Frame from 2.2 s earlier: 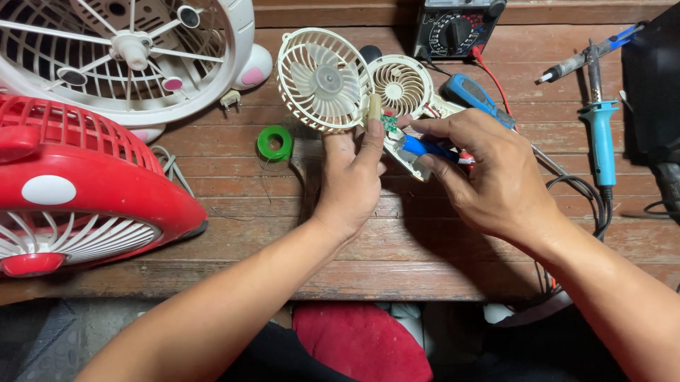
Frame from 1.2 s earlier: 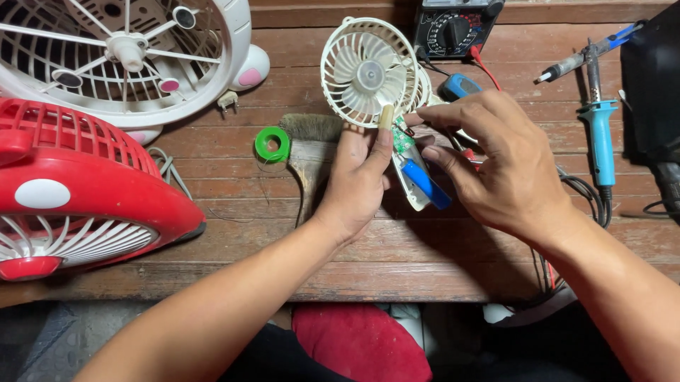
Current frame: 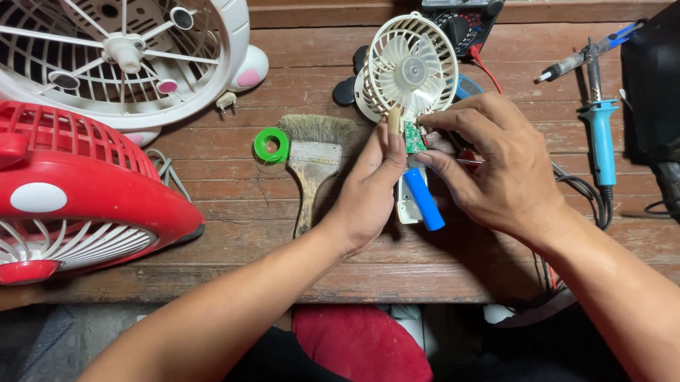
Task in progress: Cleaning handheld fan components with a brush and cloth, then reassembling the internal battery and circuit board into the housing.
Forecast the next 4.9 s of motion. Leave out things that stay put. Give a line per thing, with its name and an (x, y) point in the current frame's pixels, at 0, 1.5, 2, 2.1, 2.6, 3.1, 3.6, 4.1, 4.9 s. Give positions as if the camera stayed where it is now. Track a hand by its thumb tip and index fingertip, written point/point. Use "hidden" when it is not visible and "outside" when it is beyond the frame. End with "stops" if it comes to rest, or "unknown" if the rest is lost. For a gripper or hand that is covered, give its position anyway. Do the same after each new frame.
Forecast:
white handheld fan body with blades, circuit board and blue battery: (411, 98) (419, 89) (416, 92) (417, 92) (414, 95) (398, 97) stops
left hand: (398, 138)/(400, 105) (390, 138)/(395, 106) (389, 138)/(395, 103) (391, 138)/(398, 103) (398, 134)/(407, 109) (384, 130)/(404, 121) (385, 134)/(399, 125) (387, 134)/(391, 105) (389, 136)/(406, 122)
right hand: (421, 152)/(427, 121) (416, 150)/(427, 120) (411, 154)/(424, 127) (411, 154)/(426, 129) (404, 163)/(421, 127) (428, 138)/(431, 132) (416, 153)/(422, 137) (409, 157)/(424, 137) (414, 151)/(414, 142)

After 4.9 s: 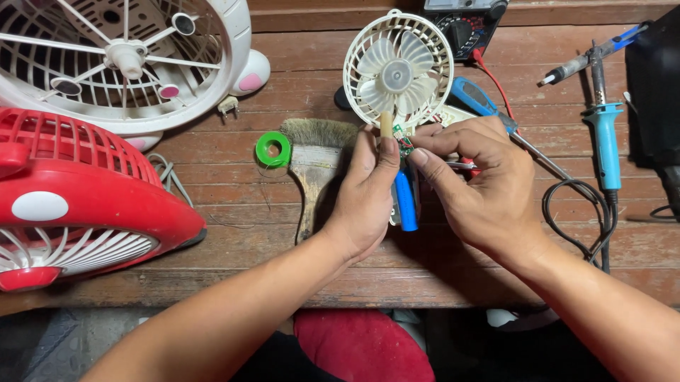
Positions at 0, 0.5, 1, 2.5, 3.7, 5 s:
white handheld fan body with blades, circuit board and blue battery: (397, 98) (405, 94) (423, 98) (407, 102) (409, 111) (412, 118)
left hand: (390, 138)/(407, 124) (397, 140)/(399, 110) (408, 151)/(398, 111) (400, 151)/(392, 114) (401, 143)/(403, 118) (409, 147)/(414, 115)
right hand: (416, 153)/(416, 144) (421, 151)/(421, 147) (430, 162)/(429, 155) (421, 164)/(432, 165) (404, 186)/(420, 142) (401, 190)/(429, 154)

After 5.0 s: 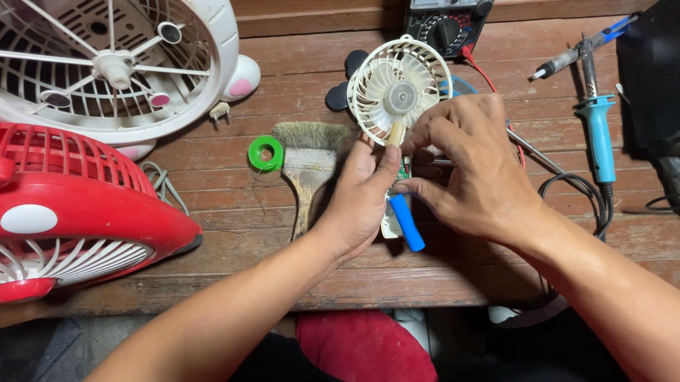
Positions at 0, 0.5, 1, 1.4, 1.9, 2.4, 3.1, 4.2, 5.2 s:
white handheld fan body with blades, circuit board and blue battery: (399, 115) (393, 109) (390, 109) (389, 111) (339, 82) (320, 75) (307, 101) (297, 110) (369, 119)
white fan cover half with spiral grille: (354, 102) (354, 102) (354, 102) (354, 102) (354, 102) (412, 101) (421, 99) stops
thin dark metal tweezers: hidden hidden hidden hidden hidden (428, 161) hidden (425, 168) (463, 125)
left hand: (397, 144)/(402, 112) (388, 141)/(396, 120) (392, 145)/(393, 116) (417, 154)/(427, 127) (377, 113)/(392, 116) (361, 105)/(373, 132) (351, 116)/(357, 128) (334, 127)/(343, 138) (400, 146)/(385, 183)
right hand: (390, 187)/(417, 150) (415, 158)/(454, 122) (399, 165)/(427, 139) (410, 157)/(432, 133) (429, 141)/(450, 96) (461, 135)/(467, 123) (435, 152)/(448, 148) (421, 178)/(428, 167) (432, 144)/(435, 130)

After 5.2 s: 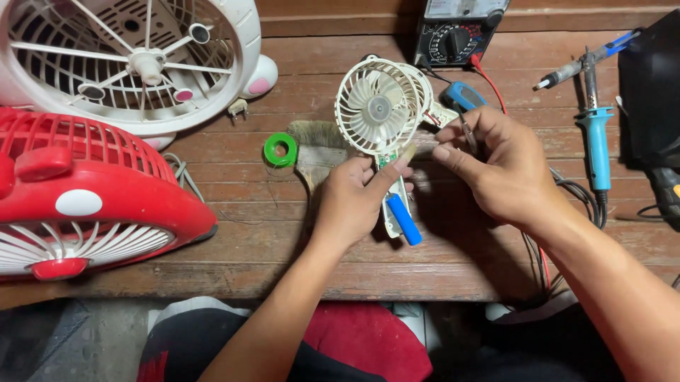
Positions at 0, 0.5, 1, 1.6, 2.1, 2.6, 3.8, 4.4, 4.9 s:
white handheld fan body with blades, circuit board and blue battery: (381, 126) (394, 100) (399, 104) (406, 108) (411, 112) (410, 116) (407, 121) (401, 120) (402, 119)
thin dark metal tweezers: (469, 135) (464, 115) (465, 124) (458, 138) (456, 148) (439, 171) (425, 176) (433, 171) (425, 201)
left hand: (409, 153)/(393, 186) (397, 131)/(408, 141) (388, 135)/(405, 147) (399, 148)/(409, 160) (395, 152)/(413, 155) (394, 150)/(411, 154) (391, 153)/(407, 168) (387, 148)/(402, 170) (387, 151)/(394, 180)
right hand: (438, 152)/(442, 138) (428, 134)/(426, 128) (422, 149)/(434, 126) (418, 160)/(443, 131) (429, 159)/(448, 124) (444, 172)/(442, 123) (434, 170)/(427, 130) (414, 159)/(446, 155) (415, 160)/(438, 181)

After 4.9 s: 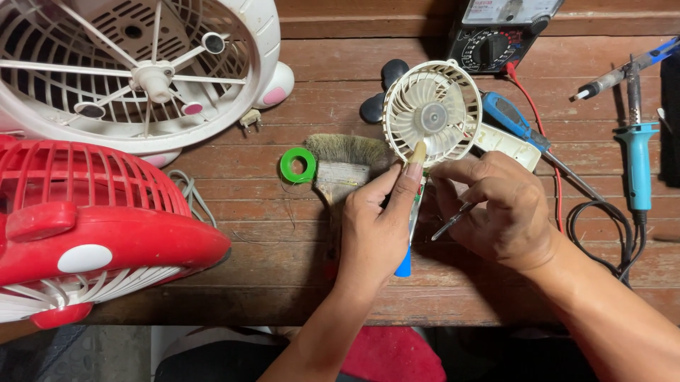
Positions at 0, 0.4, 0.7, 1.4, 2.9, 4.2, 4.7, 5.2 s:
white handheld fan body with blades, circuit board and blue battery: (429, 132) (429, 133) (429, 132) (405, 124) (443, 148) (401, 130) (430, 141) (413, 134)
thin dark metal tweezers: (453, 221) (439, 229) (435, 233) (483, 156) (453, 189) (455, 162) (467, 159) (444, 180)
left hand: (414, 168)/(419, 197) (414, 168)/(426, 182) (413, 170)/(418, 182) (393, 160)/(413, 165) (424, 178)/(440, 182) (392, 166)/(414, 176) (410, 175)/(398, 166) (423, 182)/(421, 193)
right hand: (442, 176)/(469, 200) (439, 180)/(473, 198) (452, 185)/(442, 178) (468, 171)/(491, 146) (443, 185)/(441, 188) (443, 173)/(448, 174) (454, 168)/(463, 164) (446, 183)/(445, 174)

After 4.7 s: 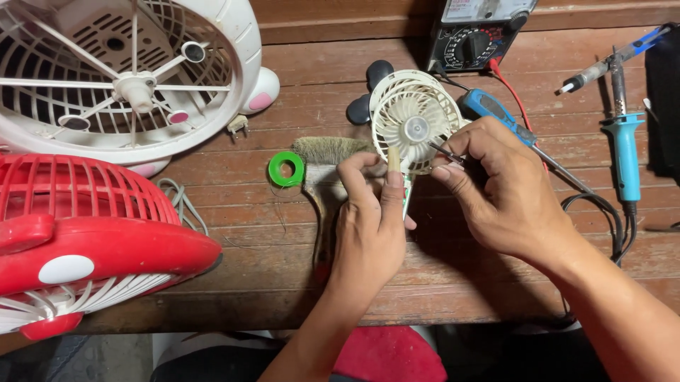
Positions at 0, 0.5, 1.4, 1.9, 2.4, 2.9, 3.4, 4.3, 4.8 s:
white handheld fan body with blades, circuit board and blue battery: (413, 140) (397, 134) (382, 132) (387, 134) (391, 135) (391, 132) (397, 128) (387, 124) (390, 123)
thin dark metal tweezers: (450, 156) (430, 178) (440, 189) (434, 190) (428, 198) (434, 197) (446, 215) (423, 253) (428, 274)
left hand: (394, 174)/(384, 166) (408, 181)/(407, 192) (397, 178)/(399, 188) (402, 182)/(400, 193) (400, 181)/(401, 193) (393, 176)/(395, 176) (378, 176)/(344, 136) (382, 174)/(364, 154) (383, 173)/(365, 152)
right hand: (439, 166)/(447, 162) (431, 181)/(430, 172) (430, 188)/(423, 184) (428, 192)/(423, 185) (422, 192)/(421, 186) (432, 188)/(431, 183) (439, 181)/(437, 175) (414, 209)/(416, 199) (423, 230)/(415, 213)

